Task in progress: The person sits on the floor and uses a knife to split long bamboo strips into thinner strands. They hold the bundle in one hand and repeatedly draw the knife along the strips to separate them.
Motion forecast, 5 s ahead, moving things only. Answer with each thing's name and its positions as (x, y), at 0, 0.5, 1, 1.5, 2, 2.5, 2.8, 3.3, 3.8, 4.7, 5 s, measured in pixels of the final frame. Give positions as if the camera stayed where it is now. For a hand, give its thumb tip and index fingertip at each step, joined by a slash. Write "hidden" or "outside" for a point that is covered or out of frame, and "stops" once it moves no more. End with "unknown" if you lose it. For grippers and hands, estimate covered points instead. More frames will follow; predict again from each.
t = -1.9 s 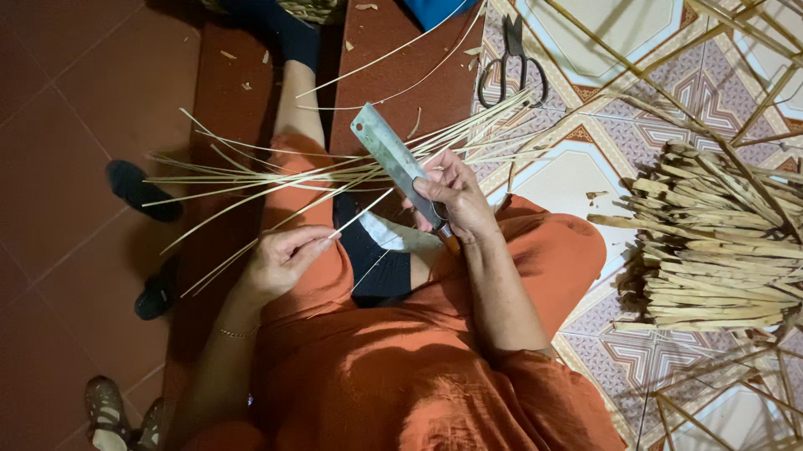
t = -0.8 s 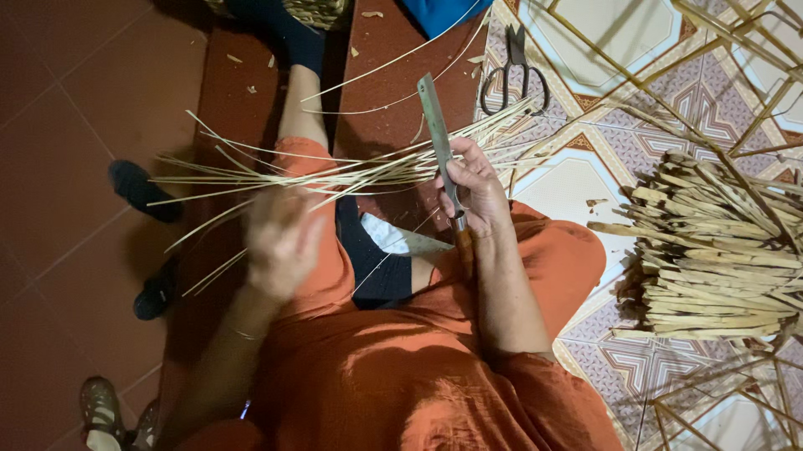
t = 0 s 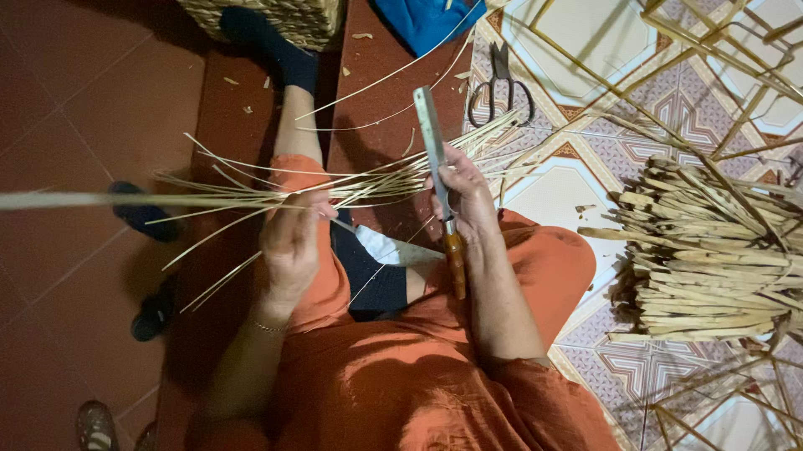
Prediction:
cleaver knife with wooden handle: (440, 188) (419, 190) (411, 183) (360, 236) (359, 235) (389, 207) (396, 199) (365, 230) (384, 211) (361, 233) (386, 210)
thin bamboo strip: (213, 202) (398, 161) (414, 158) (400, 166) (418, 162) (405, 189) (401, 195) (411, 165) (426, 163) (414, 168) (433, 163)
left hand: (313, 204)/(326, 191) (375, 208)/(388, 210) (355, 244)/(364, 238) (350, 237)/(361, 237) (348, 236)/(354, 234) (327, 262)/(333, 264) (311, 273)/(317, 278) (349, 244)/(356, 237) (330, 264)/(336, 262) (344, 244)/(350, 236) (332, 258)/(337, 258)
right hand: (441, 167)/(434, 142) (428, 189)/(416, 160) (418, 181)/(413, 161) (367, 231)/(361, 220) (367, 231)/(366, 224) (397, 205)/(396, 199) (407, 197)/(410, 193) (371, 224)/(375, 218) (391, 210)/(392, 202) (368, 230)/(369, 223) (396, 207)/(396, 200)

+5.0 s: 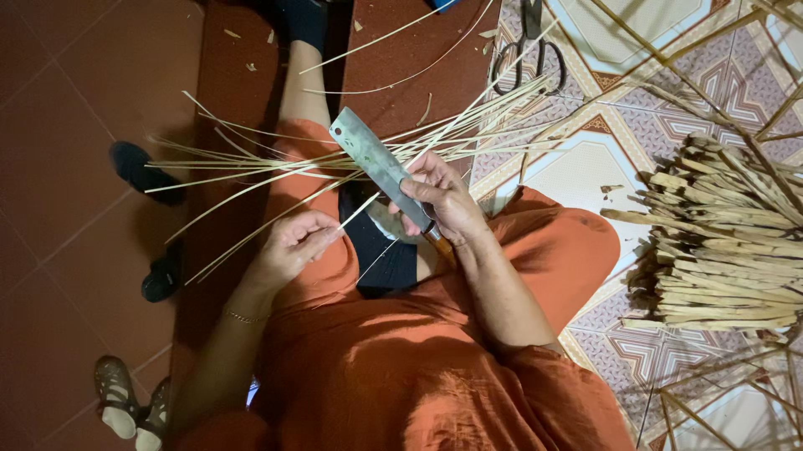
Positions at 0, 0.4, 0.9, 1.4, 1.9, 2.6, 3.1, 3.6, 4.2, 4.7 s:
cleaver knife with wooden handle: (393, 185) (425, 166) (443, 152) (400, 183) (429, 165) (406, 177) (441, 154) (371, 207) (393, 188) (419, 167)
thin bamboo strip: (445, 134) (434, 154) (434, 156) (436, 150) (433, 158) (390, 132) (465, 130) (433, 139) (465, 123) (464, 132)
left hand: (335, 234)/(340, 234) (315, 249)/(318, 250) (303, 249)/(307, 252) (335, 225)/(339, 225) (313, 237)/(315, 238) (326, 208)/(335, 209) (340, 223)/(345, 220) (361, 209)/(369, 209) (357, 221)/(366, 219) (333, 238)/(343, 237)
right hand: (404, 182)/(404, 174) (432, 168)/(438, 158) (451, 154)/(457, 145) (409, 180)/(408, 171) (438, 162)/(443, 153) (422, 180)/(410, 154) (449, 152)/(450, 144) (381, 201)/(375, 195) (405, 185)/(401, 180) (433, 165)/(435, 163)

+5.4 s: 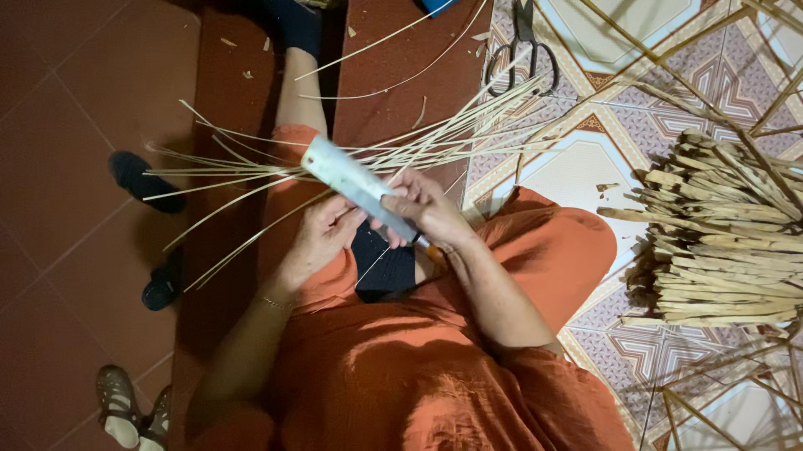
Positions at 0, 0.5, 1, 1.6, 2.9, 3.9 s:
cleaver knife with wooden handle: (374, 202) (419, 166) (442, 153) (457, 148) (461, 142) (368, 219)
thin bamboo strip: (433, 137) (432, 156) (423, 164) (419, 168) (455, 126) (415, 147)
left hand: (362, 213)/(368, 210) (328, 241)/(336, 243) (314, 253)/(319, 255) (297, 253)/(303, 252) (324, 230)/(331, 228) (355, 215)/(363, 215)
right hand: (385, 198)/(386, 192) (430, 167)/(430, 164) (451, 155)/(448, 156) (466, 148)/(459, 143) (469, 133)/(463, 124) (371, 209)/(362, 203)

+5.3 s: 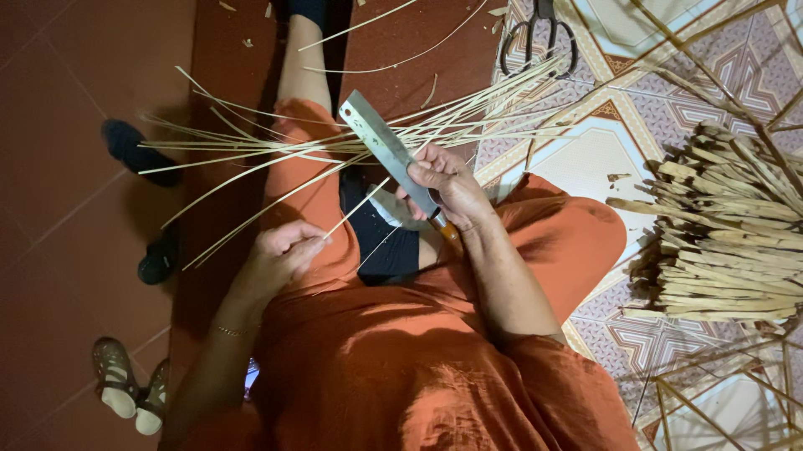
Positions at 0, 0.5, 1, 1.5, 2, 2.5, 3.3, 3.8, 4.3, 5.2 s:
cleaver knife with wooden handle: (401, 170) (418, 161) (374, 200) (414, 166) (448, 144) (391, 182) (463, 143) (486, 149) (456, 162) (455, 155)
thin bamboo strip: (420, 150) (447, 133) (448, 115) (449, 135) (421, 158) (404, 160) (380, 169) (192, 235) (239, 136) (362, 57)
left hand: (323, 242)/(327, 243) (307, 249)/(314, 246) (356, 208)/(364, 206) (332, 228)/(338, 227) (290, 250)/(297, 250) (339, 228)/(345, 219) (303, 243)/(310, 238) (279, 175)/(287, 159) (371, 184)/(380, 177) (345, 163)/(349, 148)
right hand: (412, 166)/(410, 164) (425, 157)/(426, 156) (383, 192)/(381, 192) (420, 161)/(417, 162) (456, 138)/(456, 144) (400, 176)/(396, 177) (470, 132)/(463, 129) (493, 127)/(485, 97) (463, 139)/(456, 112) (467, 137)/(453, 126)

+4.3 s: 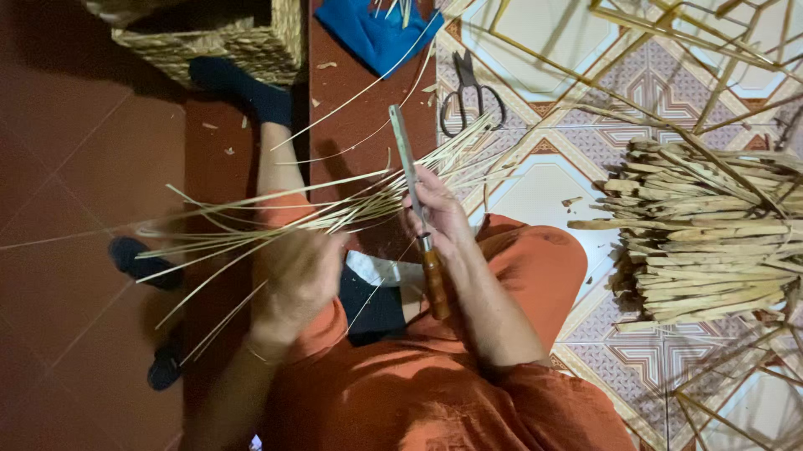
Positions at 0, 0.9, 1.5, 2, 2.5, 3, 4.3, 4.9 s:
cleaver knife with wooden handle: (417, 207) (413, 201) (365, 233) (377, 217) (373, 221) (411, 193) (484, 171) (493, 161)
thin bamboo strip: (213, 220) (339, 131) (380, 156) (357, 191) (339, 209) (363, 201) (366, 66) (305, 106)
left hand: (336, 240)/(343, 232) (316, 226)/(318, 213) (352, 231)/(359, 228) (335, 270)/(344, 269) (325, 290)/(330, 275) (291, 303)/(299, 301) (355, 115)/(353, 101) (324, 219)/(319, 217)
right hand: (417, 186)/(407, 165) (419, 184)/(405, 177) (367, 226)/(358, 212) (383, 213)/(378, 202) (379, 218)/(379, 204) (416, 193)/(416, 178) (496, 149)/(488, 137) (505, 140)/(496, 134)

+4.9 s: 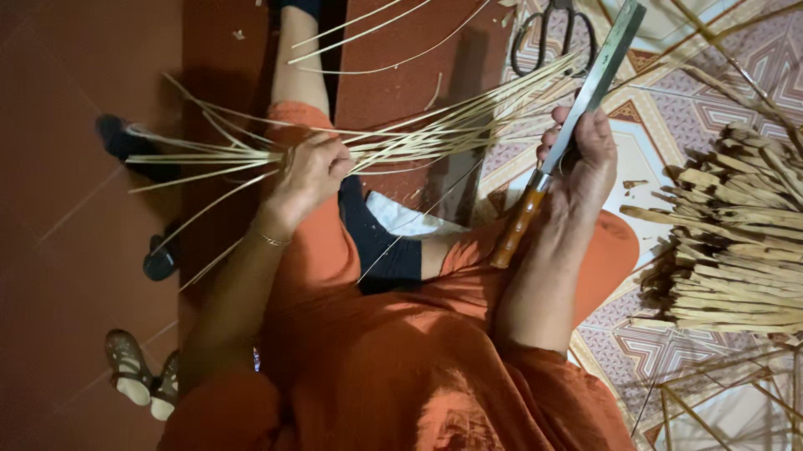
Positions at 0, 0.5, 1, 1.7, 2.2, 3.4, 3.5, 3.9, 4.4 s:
cleaver knife with wooden handle: (567, 134) (543, 135) (562, 139) (555, 140) (447, 173) (391, 197) (396, 190) (401, 185) (409, 181)
thin bamboo strip: hidden hidden (356, 153) (343, 86) (373, 127) (455, 113) (459, 113) (458, 112) (463, 132)
left hand: (348, 158)/(342, 156) (347, 149)/(353, 145) (361, 170)/(369, 170) (341, 90)/(347, 89) (389, 130)/(384, 124) (368, 192)/(377, 193) (361, 197)/(373, 194) (356, 204)/(364, 200) (335, 222)/(342, 218)
right hand: (592, 111)/(582, 99) (560, 116)/(551, 106) (582, 118)/(574, 100) (577, 116)/(567, 102) (458, 162)/(446, 141) (399, 194)/(394, 179) (405, 188)/(401, 173) (409, 185)/(403, 168) (419, 177)/(416, 171)

